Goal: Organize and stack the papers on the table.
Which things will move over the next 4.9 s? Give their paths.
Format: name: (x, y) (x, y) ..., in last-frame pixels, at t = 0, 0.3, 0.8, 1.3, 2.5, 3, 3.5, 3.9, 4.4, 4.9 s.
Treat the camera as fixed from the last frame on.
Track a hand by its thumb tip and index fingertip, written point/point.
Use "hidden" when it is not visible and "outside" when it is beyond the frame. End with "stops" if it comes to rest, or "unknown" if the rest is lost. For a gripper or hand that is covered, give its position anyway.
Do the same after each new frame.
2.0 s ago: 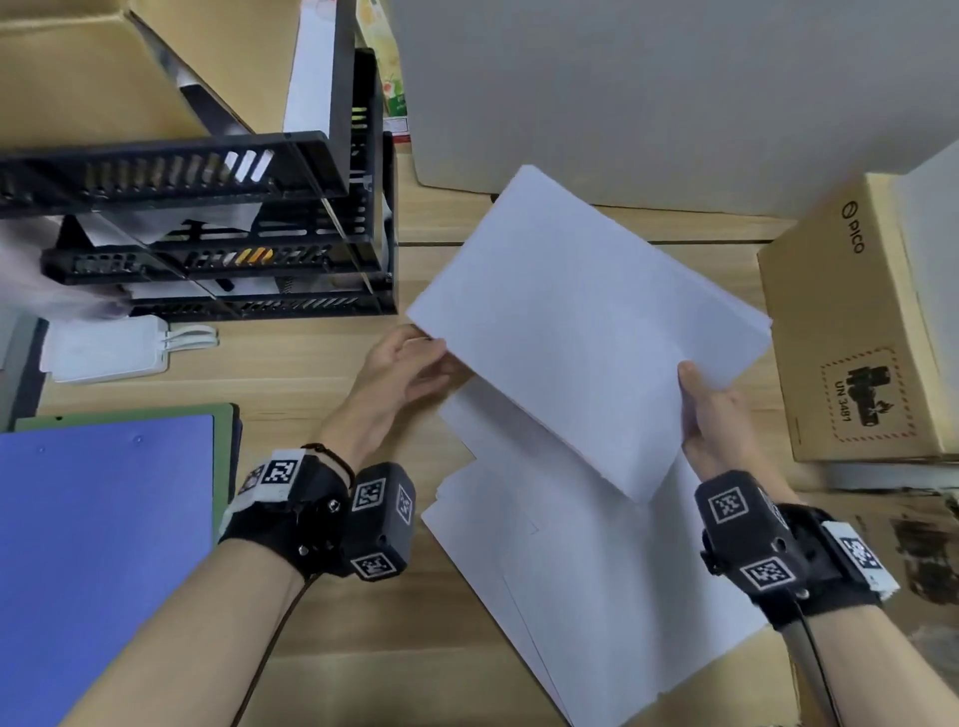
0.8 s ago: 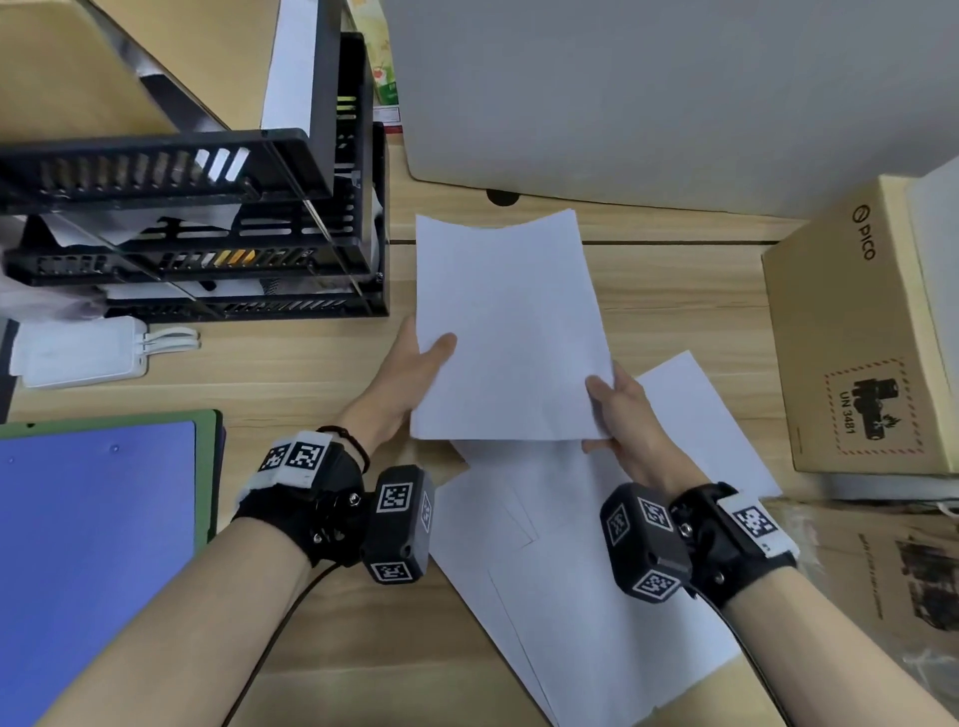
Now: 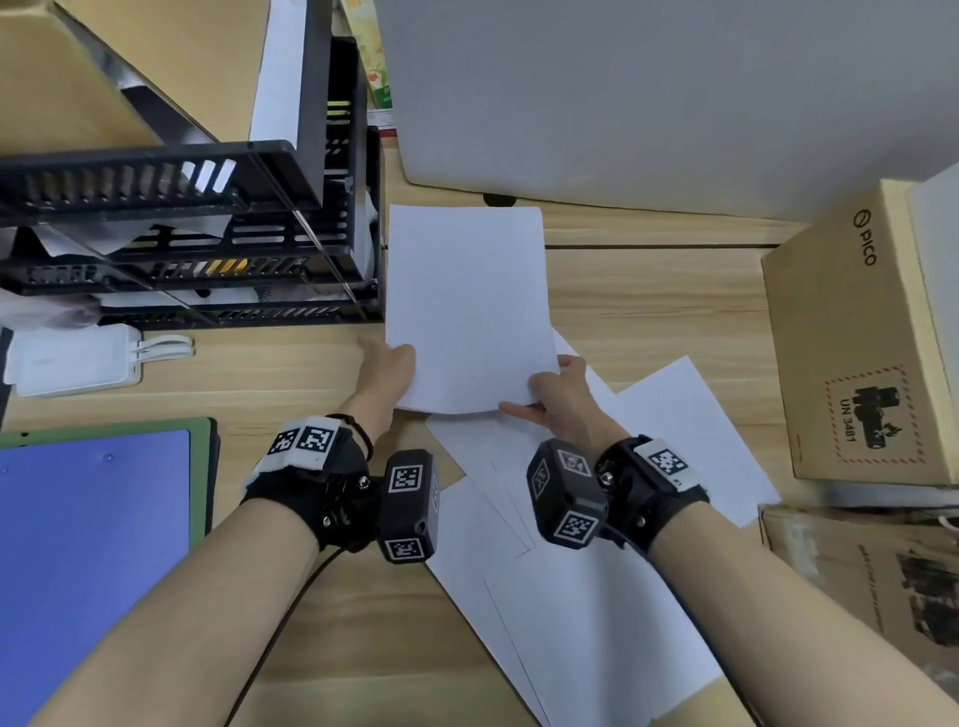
thin stack of white paper: (469, 309) (466, 306) (484, 332) stops
bunch of loose white sheets: (584, 562) (584, 562) (575, 563) (596, 550) (587, 596) (592, 602) (605, 647) (636, 643) outside outside
left hand: (404, 353)/(397, 341) (393, 378)/(400, 377) (453, 429)/(454, 415) (539, 472)/(532, 422) (499, 511)/(499, 450) (510, 522)/(486, 464) (525, 535)/(500, 485) (569, 497)/(545, 393) (665, 468)/(672, 438) (578, 187)/(569, 120)
right hand: (533, 386)/(541, 354) (550, 382)/(548, 352) (597, 458)/(605, 435) (639, 512)/(699, 462) (647, 575)/(699, 525) (664, 598)/(706, 579) (682, 626)/(703, 649) (737, 608)/(719, 575) (857, 528)/(873, 512) outside

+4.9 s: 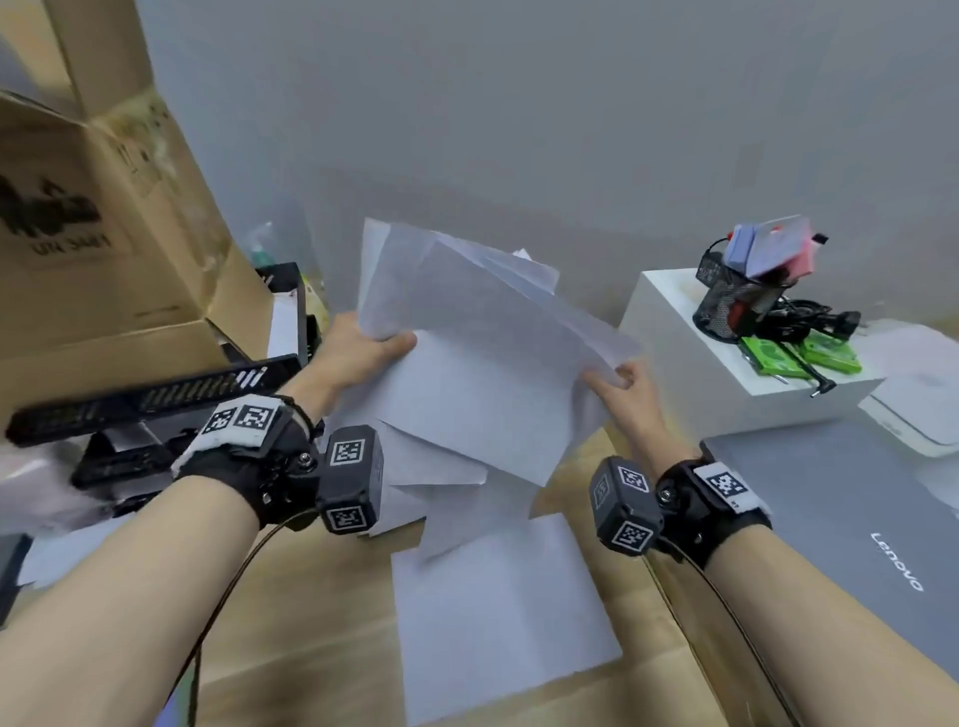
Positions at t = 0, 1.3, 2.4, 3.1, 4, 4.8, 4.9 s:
bunch of loose white sheets: (479, 360) (419, 326) (434, 410) (443, 427) (452, 379) (462, 401) (458, 388)
left hand: (416, 336)/(408, 319) (411, 313)/(397, 296) (346, 378)/(349, 367) (382, 388)/(379, 369) (372, 372)/(383, 368) (410, 367)/(392, 342) (397, 362)/(389, 343)
right hand: (584, 369)/(603, 366) (503, 363)/(469, 378) (534, 436)/(533, 434) (497, 416)/(501, 439) (514, 423)/(520, 431) (518, 398)/(505, 388) (529, 395)/(512, 394)

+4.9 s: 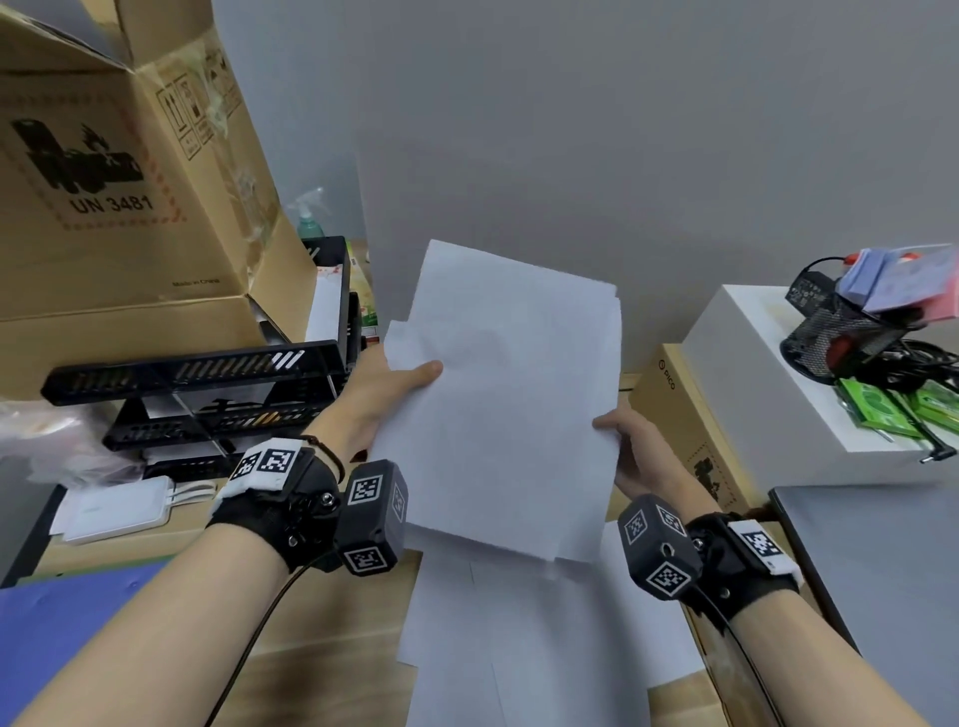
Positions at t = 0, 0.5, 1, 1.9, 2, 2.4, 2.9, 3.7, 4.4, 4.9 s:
bunch of loose white sheets: (506, 402) (449, 333) (485, 348) (487, 339) (500, 312) (497, 357) (506, 358) (519, 460) (490, 512) (496, 553)
left hand: (442, 366)/(435, 342) (367, 343)/(369, 324) (405, 339)/(434, 333) (418, 299)/(424, 270) (425, 288)/(428, 254) (445, 361)/(438, 335) (450, 394)/(448, 367) (480, 441)/(481, 419) (435, 466)/(449, 460) (443, 520)/(447, 524)
right hand: (585, 419)/(566, 416) (601, 464)/(611, 429) (575, 332)/(572, 295) (579, 385)/(554, 377) (575, 369)/(573, 331) (555, 388)/(555, 363) (571, 407)/(557, 384) (582, 447)/(580, 430) (631, 564)/(632, 571) (614, 566)/(610, 569)

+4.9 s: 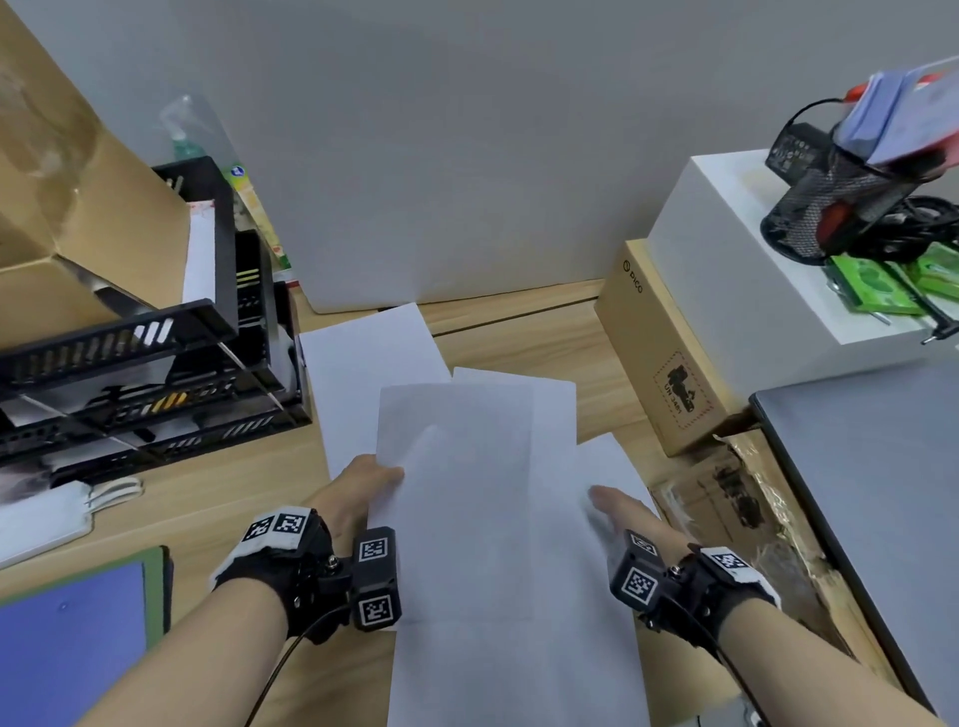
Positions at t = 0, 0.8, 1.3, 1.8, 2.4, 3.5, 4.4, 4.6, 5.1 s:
bunch of loose white sheets: (462, 502) (528, 535) (537, 503) (513, 285) (462, 364) (480, 386) (478, 437) (459, 419) (441, 413)
few white paper sheets: (517, 675) (517, 675) (517, 675) (517, 675) (517, 675) (517, 675) (517, 675) (517, 675) (504, 630)
left hand: (399, 479)/(405, 481) (475, 485)/(487, 478) (492, 452)/(498, 463) (423, 327)/(430, 317) (413, 427)/(424, 407) (422, 403)/(413, 372) (426, 443)/(427, 422) (403, 401)/(409, 397) (392, 408)/(395, 399)
right hand: (588, 493)/(586, 494) (588, 478)/(590, 482) (592, 475)/(604, 480) (560, 359)/(568, 345) (537, 419)/(535, 392) (545, 385)/(551, 348) (547, 442)/(532, 419) (558, 466)/(552, 441) (533, 535)/(532, 501)

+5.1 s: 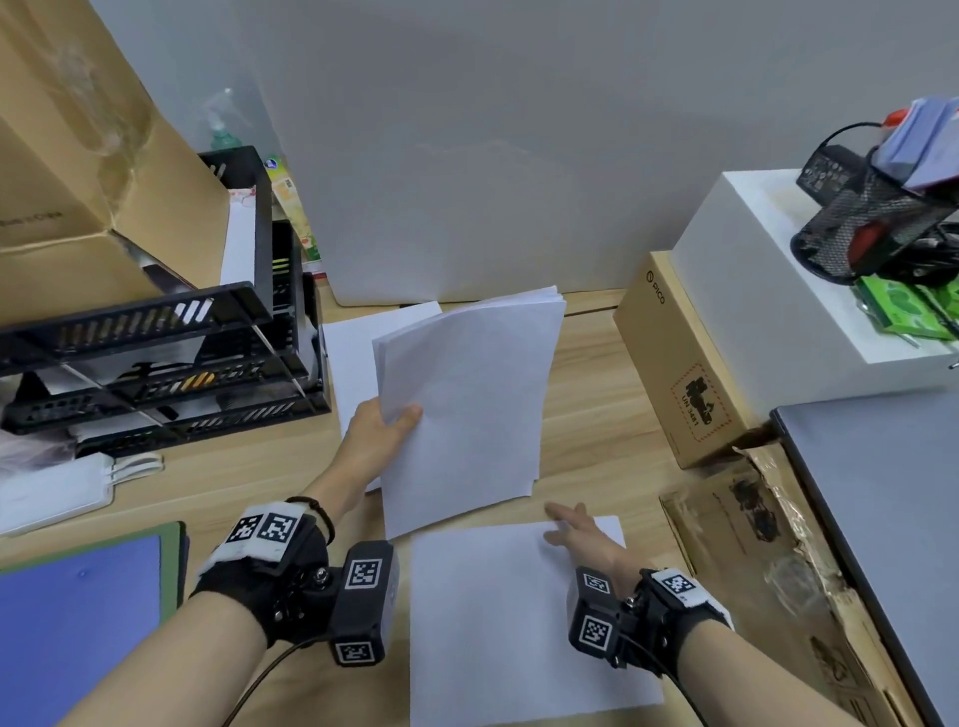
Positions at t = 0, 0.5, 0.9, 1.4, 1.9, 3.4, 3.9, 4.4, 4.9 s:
bunch of loose white sheets: (465, 408) (480, 400) (475, 402) (474, 400) (489, 360) (493, 402) (473, 416) (452, 408) (445, 402)
few white paper sheets: (521, 622) (537, 565) (532, 562) (611, 478) (612, 245) hidden hidden hidden hidden
left hand: (418, 399)/(420, 391) (433, 387)/(433, 377) (429, 392)/(429, 384) (422, 383)/(425, 371) (419, 366)/(430, 350) (440, 413)/(444, 392) (424, 402)/(434, 402) (406, 413)/(417, 423) (394, 412)/(402, 416)
right hand: (546, 536)/(545, 502) (557, 524)/(571, 466) (583, 537)/(583, 485) (624, 448)/(606, 426) (594, 375)/(592, 347) (553, 423)/(539, 405) (526, 389)/(513, 392) (497, 378)/(499, 391) (486, 368)/(485, 381)

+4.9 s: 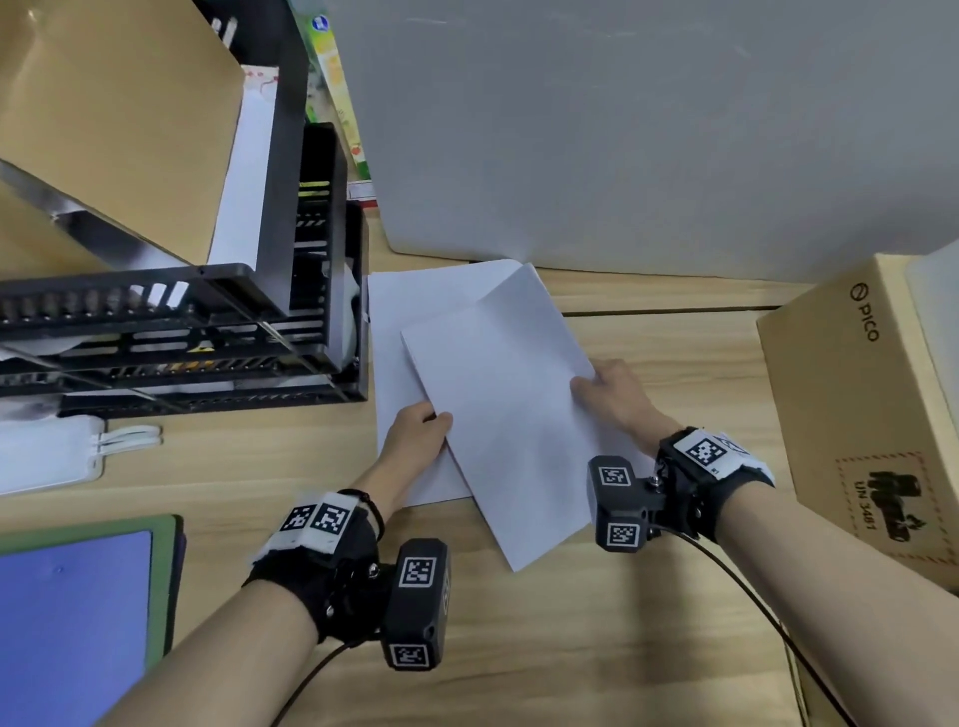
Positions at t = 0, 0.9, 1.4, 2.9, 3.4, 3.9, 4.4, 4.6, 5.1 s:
bunch of loose white sheets: (512, 417) (506, 439) (512, 433) (472, 404) (480, 404) (494, 401) (544, 300) (524, 350) (515, 352)
left hand: (445, 417)/(455, 422) (431, 427)/(428, 448) (395, 424)/(389, 391) (420, 405)/(418, 405) (433, 388)/(390, 383) (451, 389)/(451, 373) (473, 342)/(470, 313) (456, 381)/(439, 337) (411, 375)/(420, 326)
right hand: (577, 384)/(570, 396) (565, 402)/(576, 392) (578, 406)/(563, 385) (559, 400)/(537, 384) (560, 406)/(550, 388) (561, 406)/(565, 402) (616, 323)/(609, 298) (600, 376)/(595, 338) (615, 359)/(604, 321)

